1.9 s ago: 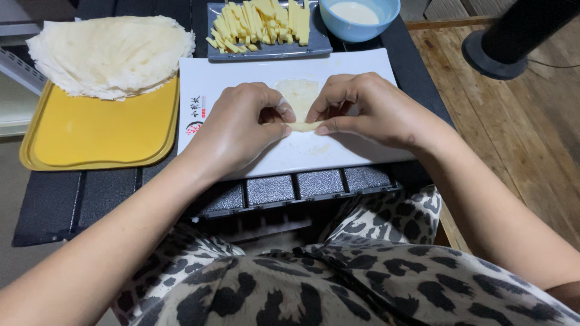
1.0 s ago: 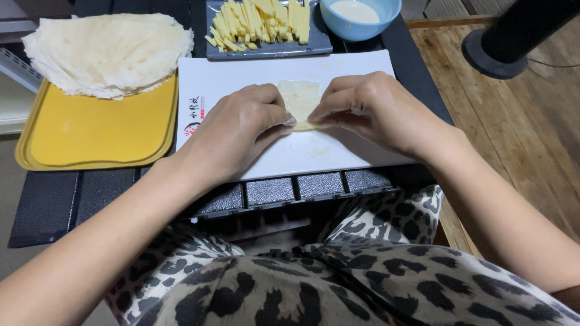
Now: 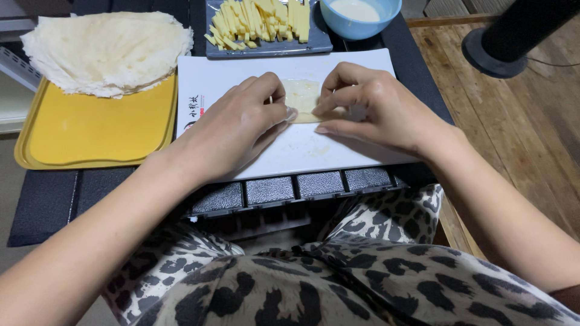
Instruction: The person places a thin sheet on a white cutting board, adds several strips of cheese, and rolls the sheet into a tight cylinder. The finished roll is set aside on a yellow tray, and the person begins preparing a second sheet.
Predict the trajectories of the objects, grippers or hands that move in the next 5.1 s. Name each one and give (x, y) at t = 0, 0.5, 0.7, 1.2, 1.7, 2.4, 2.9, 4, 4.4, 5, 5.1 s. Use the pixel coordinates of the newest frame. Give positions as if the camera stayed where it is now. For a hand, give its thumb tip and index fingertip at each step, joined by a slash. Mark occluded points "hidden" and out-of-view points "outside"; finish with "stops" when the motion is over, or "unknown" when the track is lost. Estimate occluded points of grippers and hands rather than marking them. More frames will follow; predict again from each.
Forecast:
left hand: (288, 127)/(289, 117) (284, 127)/(288, 112) (285, 130)/(287, 114) (289, 131)/(290, 118) (290, 136)/(291, 126) (293, 134)/(291, 125) (289, 140)/(288, 127) (292, 131)/(292, 117) (292, 130)/(289, 119) stops
right hand: (324, 132)/(321, 113) (323, 125)/(323, 113) (324, 132)/(320, 117) (324, 131)/(318, 118) (322, 138)/(318, 125) (314, 135)/(316, 122) (323, 141)/(318, 126) (320, 134)/(313, 122) (314, 133)/(314, 120) (315, 125)/(312, 112) (315, 124)/(311, 114)

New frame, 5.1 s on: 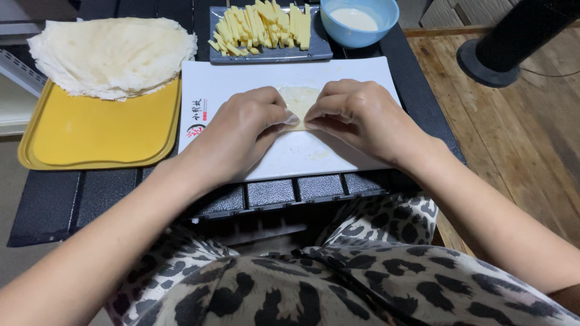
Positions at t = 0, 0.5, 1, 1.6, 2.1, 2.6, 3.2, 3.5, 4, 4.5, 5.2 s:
thin pale spring roll wrapper: (299, 112) (301, 112) (298, 111) (300, 109) (298, 110) (300, 108) (300, 108) (301, 107) (298, 102) (299, 98) (299, 89)
left hand: (289, 131)/(288, 125) (286, 135)/(291, 128) (283, 130)/(290, 119) (280, 132)/(270, 130) (279, 122)/(282, 113) (275, 121)/(286, 108) (276, 122)/(270, 114) (273, 119)/(293, 108) (280, 112)/(286, 103) (283, 112)/(285, 100) (279, 101)/(275, 91)
right hand: (314, 129)/(310, 118) (319, 130)/(310, 119) (315, 125)/(310, 113) (320, 129)/(306, 114) (325, 116)/(319, 106) (334, 118)/(320, 100) (329, 123)/(323, 109) (328, 112)/(314, 96) (326, 109)/(312, 101) (328, 109)/(309, 97) (319, 100)/(308, 82)

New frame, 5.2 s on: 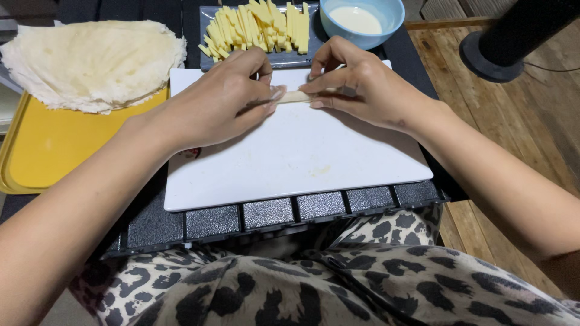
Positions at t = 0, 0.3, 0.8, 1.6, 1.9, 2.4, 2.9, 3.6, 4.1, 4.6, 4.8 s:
thin pale spring roll wrapper: (294, 96) (294, 92) (292, 107) (296, 140) (296, 139) (297, 138) (297, 139) (293, 133) (293, 151) stops
small torn wrapper scrap: hidden hidden hidden hidden hidden (324, 120) (379, 68) (345, 77) stops
left hand: (273, 108)/(269, 99) (279, 100)/(270, 96) (267, 105)/(273, 93) (268, 139)/(267, 117) (275, 140)/(279, 117) (279, 145)/(283, 119) (277, 144)/(282, 119) (274, 138)/(275, 123) (271, 162)/(270, 150) (287, 196)/(284, 149) (300, 203)/(288, 154)
right hand: (314, 107)/(303, 89) (313, 99)/(303, 77) (326, 108)/(315, 86) (335, 121)/(329, 117) (324, 146)/(320, 131) (332, 131)/(329, 126) (385, 84)/(382, 58) (318, 139)/(309, 127) (319, 158)/(309, 146) (307, 213)/(300, 153) (300, 227)/(299, 156)

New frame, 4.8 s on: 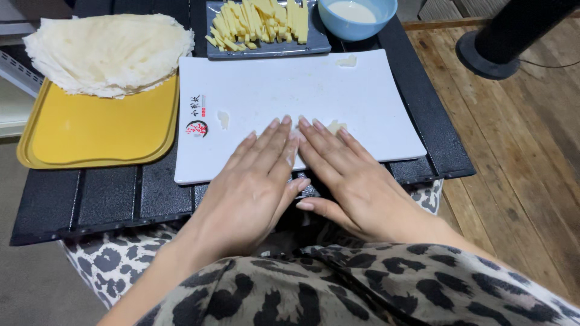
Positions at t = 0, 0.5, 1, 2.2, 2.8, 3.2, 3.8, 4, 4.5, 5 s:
thin pale spring roll wrapper: (295, 135) (291, 121) (291, 109) (281, 119) (110, 141) (58, 146) (67, 146) stops
thin pale spring roll wrapper: (111, 51) (111, 51) (111, 51) (111, 51) (111, 51) (111, 51) (111, 51) (111, 51) (111, 51) (139, 56)
left hand: (301, 181)/(290, 135) (299, 145)/(281, 102) (298, 129)/(274, 77) (240, 129)/(232, 115) (67, 147)/(63, 129) (16, 158)/(5, 139) (10, 128)/(2, 107) (55, 90)/(39, 61) (119, 98)/(100, 66) (113, 83)/(98, 66)
right hand: (301, 205)/(301, 136) (297, 169)/(293, 101) (295, 133)/(299, 50) (324, 119)/(315, 63) (179, 142)/(138, 80) (121, 134)/(98, 115) (113, 116)/(115, 102) (107, 87)/(102, 54) (143, 84)/(111, 52) (136, 68)/(131, 60)

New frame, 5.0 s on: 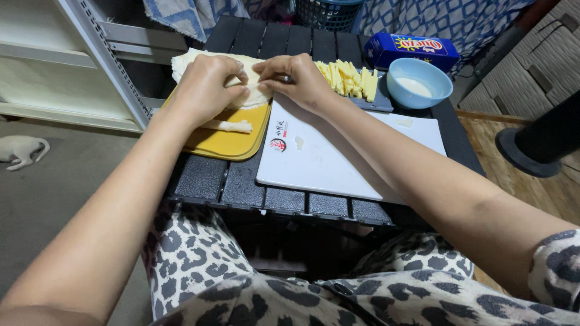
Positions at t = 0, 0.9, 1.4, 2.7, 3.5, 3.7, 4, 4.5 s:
thin pale spring roll wrapper: (251, 80) (253, 75) (227, 70) (256, 46) (361, 113) (365, 124) (378, 136) (385, 105)
left hand: (247, 91)/(242, 78) (264, 77)/(246, 61) (222, 49)/(223, 53) (275, 77)/(283, 62) (325, 105)/(329, 95) (330, 106)/(333, 97) (339, 125)/(342, 107) (386, 80)/(385, 80)
right hand: (262, 85)/(260, 79) (269, 60)/(271, 57) (253, 62)/(260, 41) (273, 39)/(270, 38) (409, 93)/(401, 94) (413, 108)/(407, 109) (415, 109)/(408, 105) (396, 124)/(383, 109)

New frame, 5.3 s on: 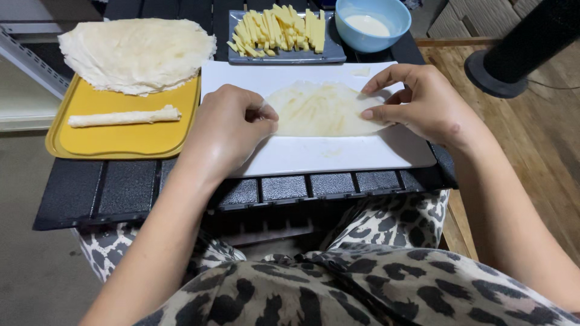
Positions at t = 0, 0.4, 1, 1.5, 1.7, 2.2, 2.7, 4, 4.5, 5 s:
thin pale spring roll wrapper: (319, 110) (319, 117) (314, 115) (314, 118) (339, 119) (339, 119) (339, 119) (357, 117) (356, 120) (346, 119)
left hand: (272, 125)/(270, 120) (267, 129)/(263, 120) (283, 120)/(291, 106) (287, 112)/(290, 107) (314, 85)/(318, 62) (407, 69)/(376, 39) (402, 65)/(375, 41) (380, 140)/(368, 106) (368, 117)/(359, 84) (357, 114)/(353, 89)
right hand: (366, 118)/(368, 95) (369, 122)/(374, 104) (330, 145)/(341, 98) (329, 139)/(339, 99) (352, 99)/(359, 74) (420, 22)/(423, 20) (412, 24)/(404, 34) (400, 157)/(396, 140) (403, 152)/(398, 141) (371, 155)/(368, 123)

